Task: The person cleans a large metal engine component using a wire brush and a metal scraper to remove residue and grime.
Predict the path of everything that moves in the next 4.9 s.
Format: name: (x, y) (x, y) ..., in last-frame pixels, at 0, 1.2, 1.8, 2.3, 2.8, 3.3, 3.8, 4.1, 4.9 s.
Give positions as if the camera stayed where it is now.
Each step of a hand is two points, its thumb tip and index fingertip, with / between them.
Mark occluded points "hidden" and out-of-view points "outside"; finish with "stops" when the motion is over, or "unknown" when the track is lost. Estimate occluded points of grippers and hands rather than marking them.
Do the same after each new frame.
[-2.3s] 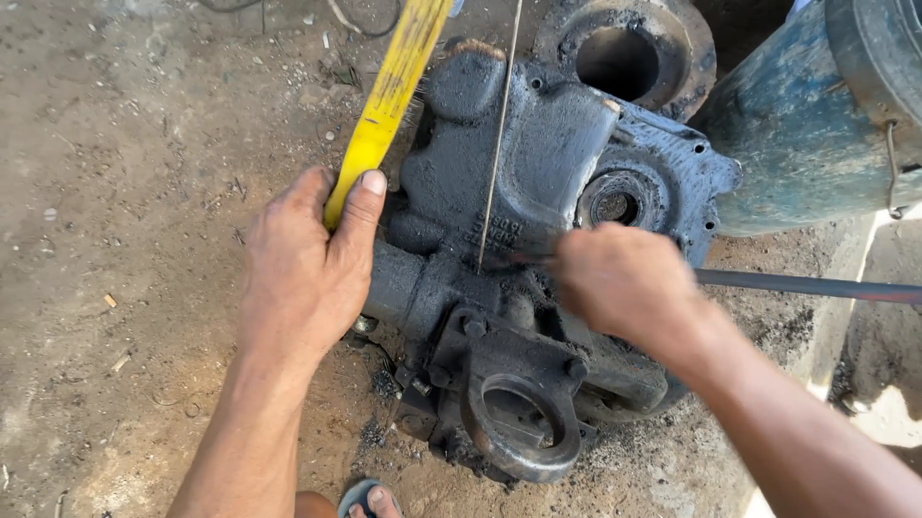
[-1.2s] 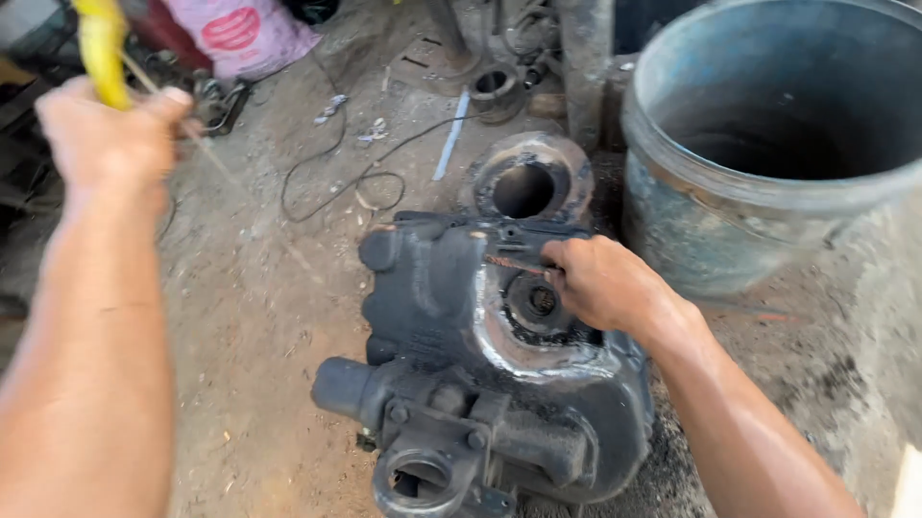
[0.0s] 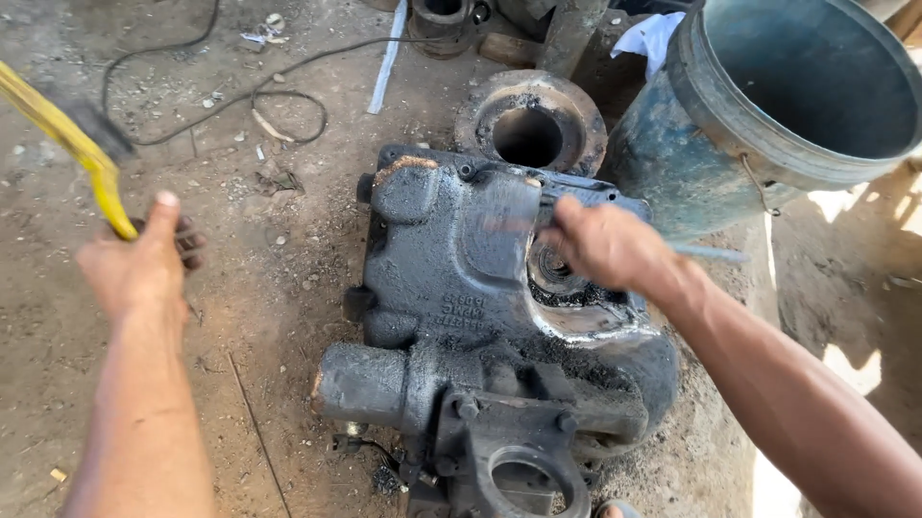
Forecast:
yellow wire brush: (72, 141) (177, 306) (207, 300) (211, 306) (206, 315) (214, 319) (211, 318) (211, 311) (220, 313)
long flat metal scraper: (617, 240) (623, 235) (604, 241) (601, 274) (630, 244) (590, 252) (600, 276) (608, 270) (602, 226)
left hand: (166, 202)/(157, 213) (189, 330)/(170, 382) (212, 328)/(188, 371) (215, 334)/(185, 363) (211, 343)/(182, 366) (216, 348)/(192, 373) (216, 345)/(191, 372) (214, 346)/(181, 365) (219, 347)/(193, 372)
right hand: (548, 227)/(568, 240) (565, 212)/(576, 236) (545, 213)/(560, 230) (548, 251)/(528, 244) (559, 247)/(547, 256) (542, 223)/(548, 246) (554, 262)/(550, 266) (557, 266)/(564, 285) (545, 216)/(544, 220)

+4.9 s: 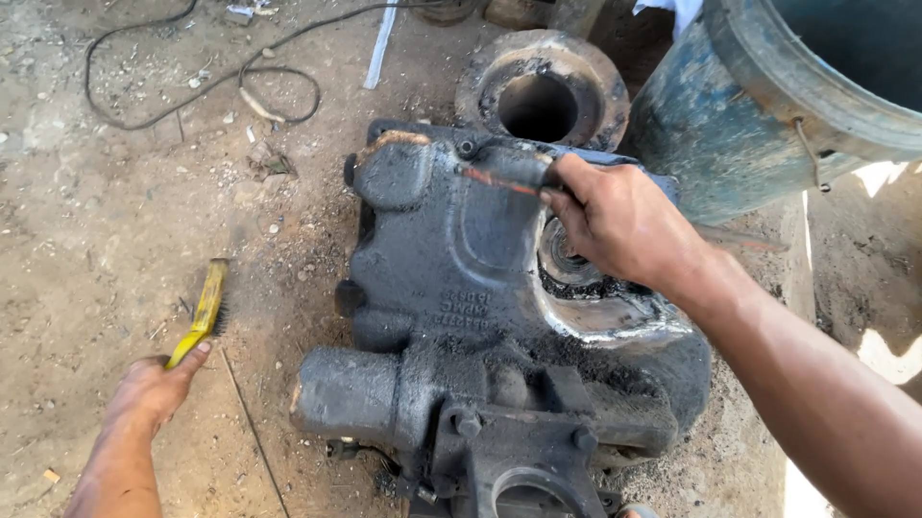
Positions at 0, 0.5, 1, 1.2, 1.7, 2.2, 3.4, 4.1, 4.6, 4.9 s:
yellow wire brush: (205, 312) (206, 317) (211, 311) (211, 314) (207, 260) (214, 278) (225, 285) (232, 287) stops
long flat metal scraper: (622, 210) (589, 236) (594, 271) (546, 259) (567, 284) (537, 273) (572, 270) (554, 271) (480, 302) (458, 289)
left hand: (203, 349)/(180, 376) (205, 356)/(179, 373) (208, 345)/(195, 380) (202, 342)/(179, 365) (215, 309)/(212, 335) (211, 316)/(214, 342) (221, 327)/(219, 359) (221, 322)/(222, 356) (224, 317)/(222, 342) (222, 318)/(217, 342)
right hand: (554, 200)/(553, 204) (517, 221)/(529, 233) (513, 256)/(528, 261) (465, 234)/(487, 252) (489, 285)/(488, 291) (460, 276)/(466, 289) (491, 285)/(487, 303) (462, 324)/(461, 315) (420, 388)/(450, 371) (379, 374)/(412, 354)

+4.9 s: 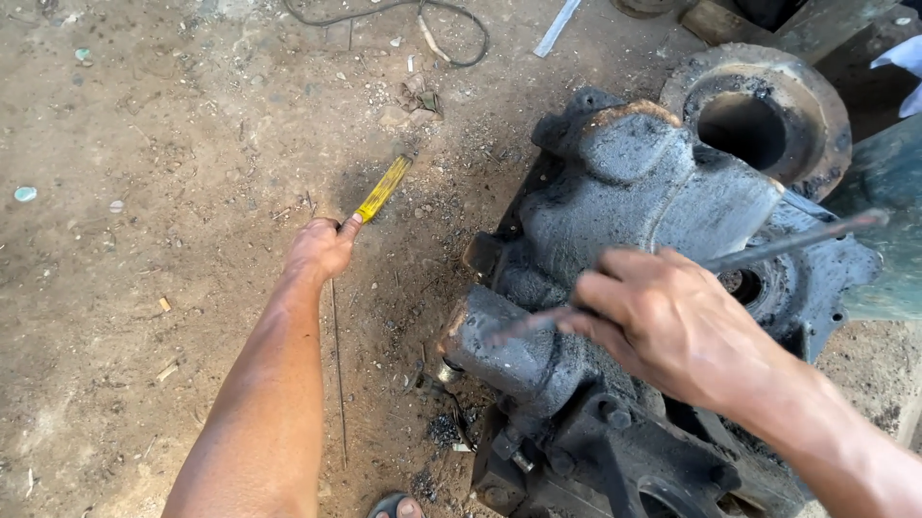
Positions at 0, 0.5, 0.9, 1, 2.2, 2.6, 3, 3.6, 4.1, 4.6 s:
yellow wire brush: (377, 196) (376, 196) (360, 197) (357, 196) (359, 196) (357, 198) (364, 199) (358, 208) (351, 208) (344, 204)
long flat metal scraper: (684, 278) (675, 286) (664, 284) (703, 264) (703, 297) (685, 290) (645, 283) (711, 319) (648, 291) (698, 280)
left hand: (358, 219)/(340, 240) (356, 219)/(339, 244) (339, 224)/(320, 243) (335, 226)/(318, 242) (341, 220)/(319, 243) (339, 222)/(318, 246) (345, 219)/(321, 248) (337, 227)/(314, 254) (331, 232)/(312, 259) (324, 229)/(294, 246)
right hand: (562, 329)/(595, 322) (538, 365)/(584, 357) (534, 321)/(575, 322) (543, 305)/(585, 309) (535, 377)/(582, 372) (542, 370)/(587, 359) (502, 349)/(533, 349) (532, 376)/(540, 382) (501, 347)/(504, 346) (530, 320)/(572, 316)

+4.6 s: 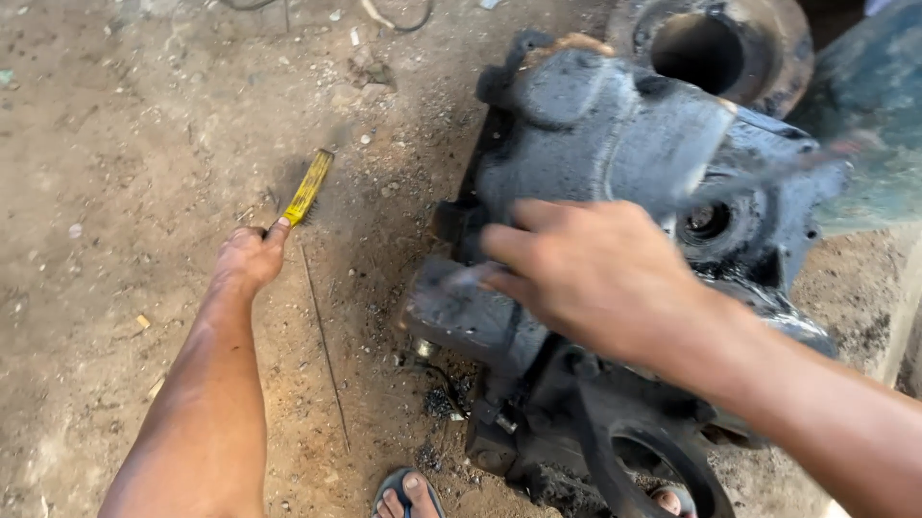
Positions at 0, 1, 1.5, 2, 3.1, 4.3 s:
yellow wire brush: (304, 194) (322, 202) (324, 196) (324, 193) (332, 198) (334, 194)
long flat metal scraper: (648, 219) (627, 247) (648, 253) (662, 252) (625, 251) (650, 248)
left hand: (286, 223)/(261, 244) (301, 226)/(283, 250) (302, 226)/(284, 252) (305, 223)/(290, 253) stops
right hand: (486, 285)/(528, 275) (515, 288)/(547, 276) (525, 302)/(562, 290) (530, 304)/(565, 298) (509, 279)/(545, 270) (512, 301)/(555, 289)

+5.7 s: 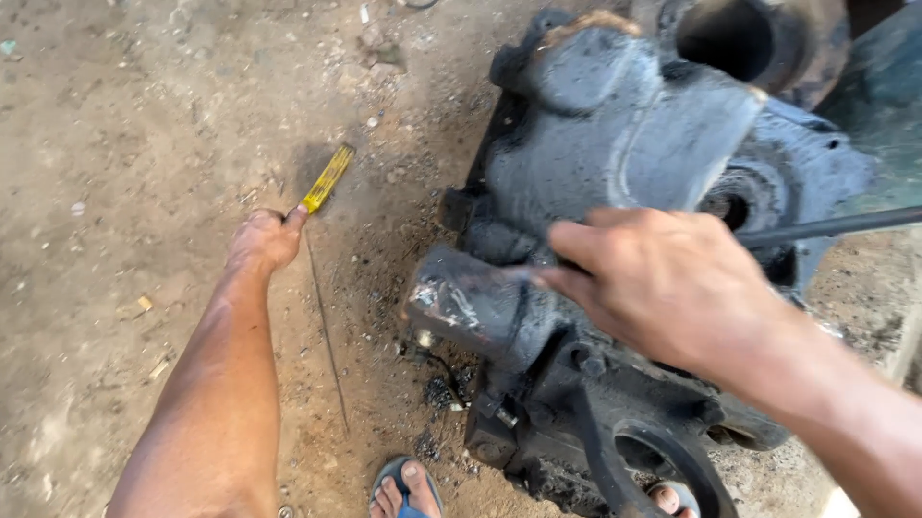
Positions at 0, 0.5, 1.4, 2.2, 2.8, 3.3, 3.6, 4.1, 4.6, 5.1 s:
long flat metal scraper: (706, 245) (665, 254) (691, 231) (668, 250) (674, 238) (660, 263) (658, 260) (653, 242) (656, 251) (630, 245)
right hand: (554, 285)/(600, 279) (561, 312)/(610, 313) (585, 273)/(615, 284) (569, 302)/(610, 299) (572, 290)/(605, 290) (566, 298)/(601, 297) (560, 299)/(600, 297) (558, 287)/(586, 294) (567, 296)/(592, 294) (540, 290)/(572, 294)

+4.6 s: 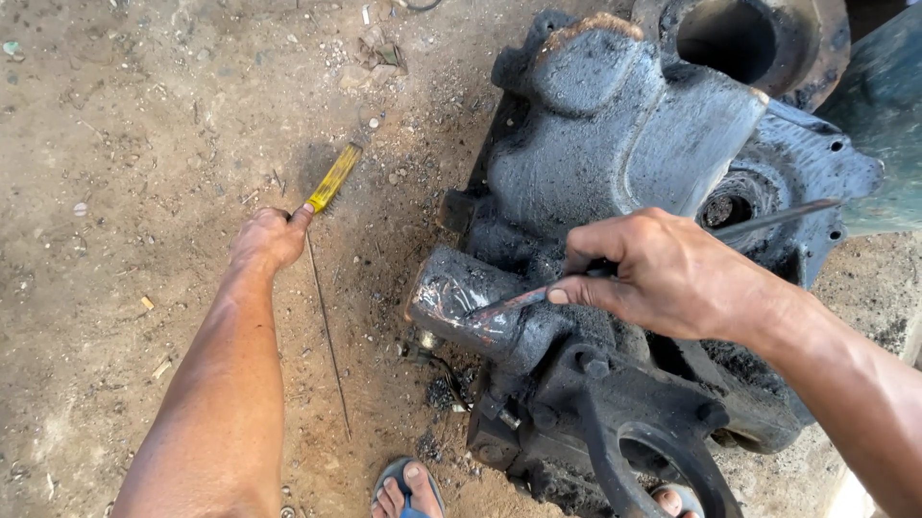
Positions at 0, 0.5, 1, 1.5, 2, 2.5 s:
long flat metal scraper: (657, 252) (630, 247) (605, 257) (608, 256) (629, 260) (633, 269)
right hand: (568, 297)/(593, 295) (541, 290)/(573, 295) (525, 284)/(555, 288) (519, 277)/(552, 282) (559, 290)/(584, 298) (565, 293)/(592, 301)

